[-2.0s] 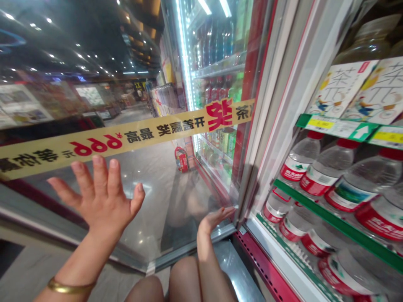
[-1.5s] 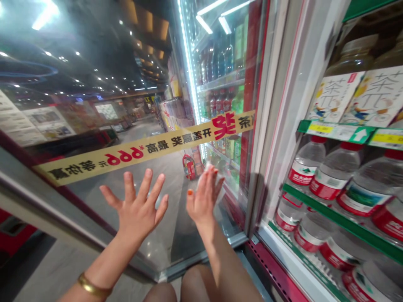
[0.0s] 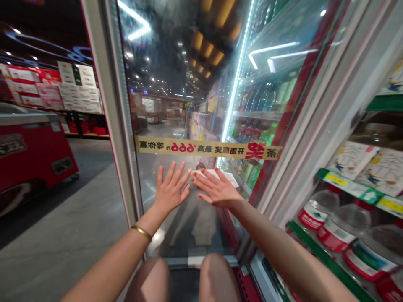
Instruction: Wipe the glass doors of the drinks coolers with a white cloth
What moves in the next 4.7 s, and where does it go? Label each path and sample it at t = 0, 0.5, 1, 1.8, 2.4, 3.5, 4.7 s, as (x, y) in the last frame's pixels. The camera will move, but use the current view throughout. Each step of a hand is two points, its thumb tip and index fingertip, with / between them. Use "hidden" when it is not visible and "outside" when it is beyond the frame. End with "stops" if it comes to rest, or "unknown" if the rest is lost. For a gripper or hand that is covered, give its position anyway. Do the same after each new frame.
white cloth: (219, 178) (212, 160) (178, 159) (165, 166) (174, 169) (164, 147) (220, 160)
left hand: (187, 184)/(190, 169) (173, 192)/(171, 181) (169, 187)/(155, 167) (163, 172)/(170, 153) (184, 181)/(170, 160) (182, 152)/(167, 133) (224, 174)/(234, 155)
right hand: (206, 185)/(197, 172) (194, 178)/(188, 161) (167, 170)/(150, 154) (224, 167)/(225, 151) (224, 168)/(228, 151) (217, 164)/(219, 146) (237, 165)/(244, 146)

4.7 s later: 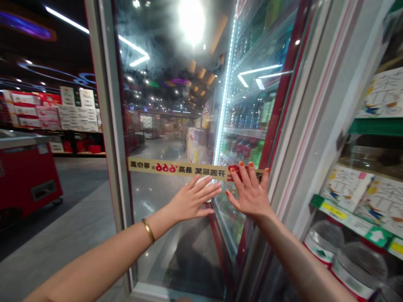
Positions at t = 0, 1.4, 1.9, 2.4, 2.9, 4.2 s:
white cloth: (205, 186) (183, 194) (164, 217) (161, 205) (166, 192) (223, 183)
left hand: (211, 203)/(219, 181) (194, 207)/(195, 188) (179, 220)/(175, 207) (181, 209)/(174, 194) (188, 200)/(186, 184) (231, 202)/(244, 184)
right hand: (226, 190)/(229, 170) (225, 192)/(231, 171) (228, 192)/(233, 172) (228, 192)/(232, 172) (227, 192)/(231, 172) (225, 202)/(234, 182)

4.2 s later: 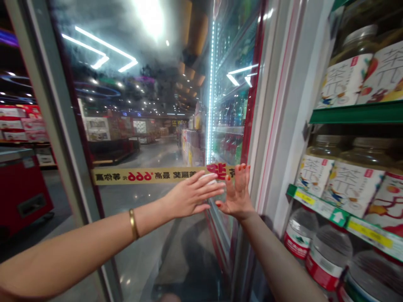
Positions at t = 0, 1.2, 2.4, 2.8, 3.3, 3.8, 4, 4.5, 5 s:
white cloth: (205, 181) (109, 163) (117, 230) (139, 220) (115, 217) (115, 219) (144, 199) (153, 199) (169, 200)
left hand: (213, 199)/(225, 181) (144, 179)/(124, 156) (153, 224)/(133, 210) (167, 222)/(154, 205) (147, 213)/(129, 198) (150, 216)/(133, 201) (168, 207)/(152, 191) (173, 206)/(163, 189) (182, 209)/(180, 190)
right hand: (209, 200)/(217, 179) (195, 191)/(192, 173) (188, 198)/(188, 180) (186, 198)/(187, 179) (187, 198)/(187, 180) (188, 197)/(188, 179) (187, 196)/(188, 179) (187, 196)/(185, 178) (191, 195)/(189, 177)

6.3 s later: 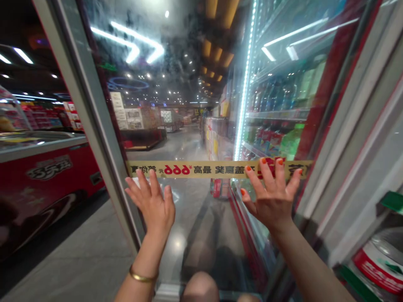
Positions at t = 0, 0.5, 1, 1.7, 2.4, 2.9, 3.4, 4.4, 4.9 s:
white cloth: (148, 185) (158, 208) (168, 206) (161, 211) (184, 204) (190, 202) (188, 175) (154, 105) (178, 111)
left hand: (171, 191)/(154, 175) (178, 213)/(157, 200) (180, 207)/(164, 193) (177, 208)/(160, 194) (195, 213)/(185, 197) (200, 209)/(199, 192) (198, 187)/(203, 165) (184, 118)/(174, 87) (192, 119)/(184, 98)
right hand: (241, 187)/(243, 167) (246, 189)/(252, 168) (244, 188)/(247, 165) (242, 187)/(245, 165) (242, 188)/(247, 171) (243, 189)/(249, 171) (244, 187)/(248, 169) (240, 135)/(240, 108) unknown

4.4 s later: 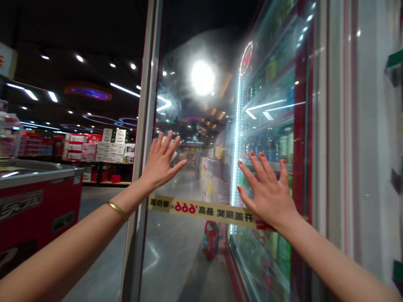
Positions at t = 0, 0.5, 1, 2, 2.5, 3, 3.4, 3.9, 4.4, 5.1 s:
white cloth: (165, 152) (183, 156) (190, 156) (199, 129) (203, 121) (204, 108) (189, 103) (182, 130) (190, 133) (197, 167)
left hand: (188, 164)/(184, 139) (194, 163)/(190, 146) (204, 166)/(196, 149) (217, 141)/(211, 119) (217, 133)/(211, 112) (223, 122)/(216, 101) (211, 123)/(203, 98) (197, 140)/(186, 121) (208, 148)/(199, 126) (211, 179)/(209, 154)

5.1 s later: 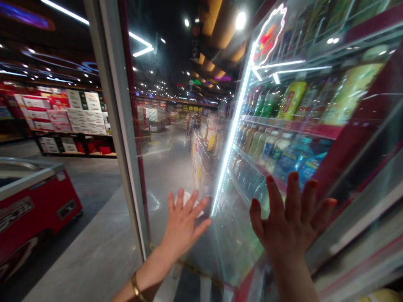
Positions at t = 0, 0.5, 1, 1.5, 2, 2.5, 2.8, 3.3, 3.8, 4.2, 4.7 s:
white cloth: (191, 204) (157, 187) (147, 179) (151, 169) (143, 136) (145, 125) (203, 176) (198, 181) (210, 165) (240, 192) (244, 190)
left hand: (206, 212)/(206, 193) (193, 197)/(166, 173) (191, 197)/(154, 167) (195, 190)/(161, 158) (182, 151)/(155, 119) (192, 150)/(169, 109) (213, 204)/(230, 179) (205, 202)/(223, 183) (226, 192)/(251, 169) (250, 210)/(282, 192) (265, 217)/(294, 194)
right hand: (253, 198)/(269, 179) (252, 201)/(270, 180) (254, 199)/(273, 181) (253, 200)/(273, 181) (253, 199)/(272, 180) (251, 199)/(271, 180) (252, 197)/(270, 176) (260, 196)/(268, 174) (280, 189)/(311, 166) (278, 190)/(312, 165) (306, 217)/(379, 192)

